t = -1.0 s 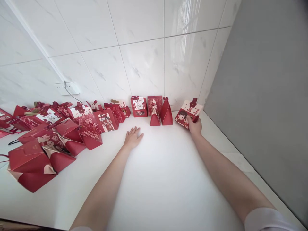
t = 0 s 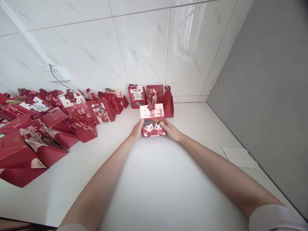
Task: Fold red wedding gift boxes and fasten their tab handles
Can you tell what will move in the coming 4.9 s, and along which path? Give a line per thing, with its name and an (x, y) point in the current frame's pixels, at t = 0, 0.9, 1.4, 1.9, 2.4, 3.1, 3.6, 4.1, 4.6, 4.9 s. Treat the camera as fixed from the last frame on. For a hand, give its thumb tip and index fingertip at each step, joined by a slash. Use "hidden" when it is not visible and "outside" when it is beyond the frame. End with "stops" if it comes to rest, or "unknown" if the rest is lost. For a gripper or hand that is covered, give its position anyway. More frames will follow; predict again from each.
red gift box with cartoon couple and white flap: (153, 121) (153, 121) (153, 121) (153, 121) (153, 121) (153, 121) (147, 118) (148, 122) stops
left hand: (143, 119)/(150, 119) (145, 119)/(150, 121) (144, 119)/(150, 120) (145, 119)/(150, 120) (145, 119)/(150, 121) (145, 119)/(150, 121) (138, 116)/(142, 115) (144, 121)/(148, 113) stops
right hand: (160, 123)/(157, 118) (160, 125)/(158, 119) (159, 125)/(158, 120) (159, 125)/(158, 119) (159, 125)/(158, 119) (160, 125)/(158, 118) (156, 139)/(158, 116) (157, 135)/(149, 130) stops

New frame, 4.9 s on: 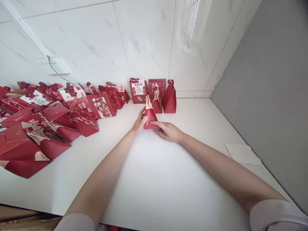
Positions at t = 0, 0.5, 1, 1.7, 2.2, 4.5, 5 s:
red gift box with cartoon couple and white flap: (150, 116) (151, 116) (151, 115) (145, 113) (149, 116) (152, 123) (152, 124)
red gift box with large gold calligraphy: (46, 135) (46, 135) (46, 135) (46, 135) (46, 135) (46, 130) (46, 127)
left hand: (146, 116)/(147, 107) (147, 116)/(147, 107) (152, 122)/(146, 107) (140, 112)/(142, 107) (137, 111)/(147, 110) (40, 143)/(58, 138) (11, 163)/(32, 151)
right hand: (158, 132)/(151, 123) (158, 131)/(152, 124) (156, 130)/(154, 116) (160, 128)/(154, 123) (156, 130)/(158, 112) (155, 133)/(156, 120) (155, 133)/(155, 120)

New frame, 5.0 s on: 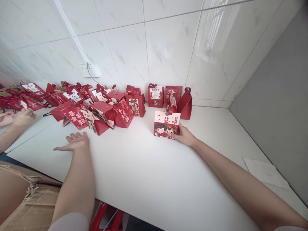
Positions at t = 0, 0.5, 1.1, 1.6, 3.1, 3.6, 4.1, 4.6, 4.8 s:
red gift box with cartoon couple and white flap: (167, 125) (167, 125) (168, 125) (168, 126) (168, 126) (167, 126) (166, 123) (165, 131) (161, 139)
small white and red packet: hidden (47, 132) (47, 132) (60, 139) (55, 143) (57, 139) hidden hidden hidden
left hand: (55, 141)/(67, 135) (53, 146)/(68, 137) (57, 142)/(71, 132) (60, 141)/(63, 135) (61, 143)/(61, 139) (60, 140)/(70, 127) (153, 122)/(143, 109) (158, 128)/(152, 114) (159, 128)/(157, 128)
right hand: (169, 134)/(170, 122) (169, 134)/(170, 123) (169, 135)/(171, 124) (168, 135)/(170, 124) (169, 135)/(170, 124) (169, 134)/(170, 123) (169, 133)/(170, 121) (170, 132)/(168, 126) (164, 141)/(166, 135)

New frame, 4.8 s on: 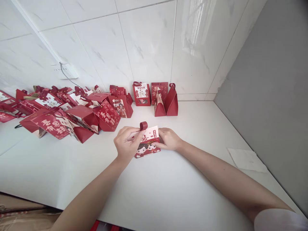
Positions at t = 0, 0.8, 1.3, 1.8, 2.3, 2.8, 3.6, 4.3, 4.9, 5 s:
red gift box with cartoon couple and white flap: (147, 142) (147, 144) (149, 146) (150, 148) (150, 148) (151, 131) (150, 125) stops
left hand: (143, 132)/(141, 132) (139, 132)/(140, 134) (141, 137)/(144, 136) (145, 138)/(146, 136) (145, 138)/(146, 137) (140, 127)/(142, 126) (137, 122)/(140, 120) (136, 123)/(146, 128) (140, 129)/(146, 120) (144, 135)/(147, 120)
right hand: (151, 144)/(153, 136) (154, 138)/(155, 128) (151, 138)/(149, 134) (151, 138)/(149, 139) (151, 137)/(155, 141) (156, 127)/(154, 120) (158, 129)/(156, 125) (160, 128)/(158, 125) (157, 137)/(146, 135) (158, 136)/(147, 130)

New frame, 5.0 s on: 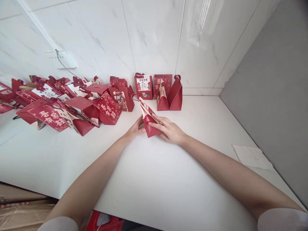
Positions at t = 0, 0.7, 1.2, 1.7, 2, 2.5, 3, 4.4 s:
red gift box with cartoon couple and white flap: (151, 121) (152, 118) (148, 114) (149, 119) (160, 129) (158, 127) (161, 132) (165, 137)
left hand: (146, 128)/(149, 114) (147, 126)/(153, 117) (137, 117)/(141, 115) (145, 124)/(143, 117) (154, 134)/(152, 122) (152, 130)/(152, 120) (157, 138)/(156, 126) (148, 130)/(148, 123)
right hand: (161, 131)/(149, 124) (158, 132)/(156, 114) (158, 130)/(150, 124) (160, 134)/(150, 131) (163, 118)/(156, 114) (176, 120)/(165, 114) (175, 116)/(169, 111) (160, 123)/(156, 125)

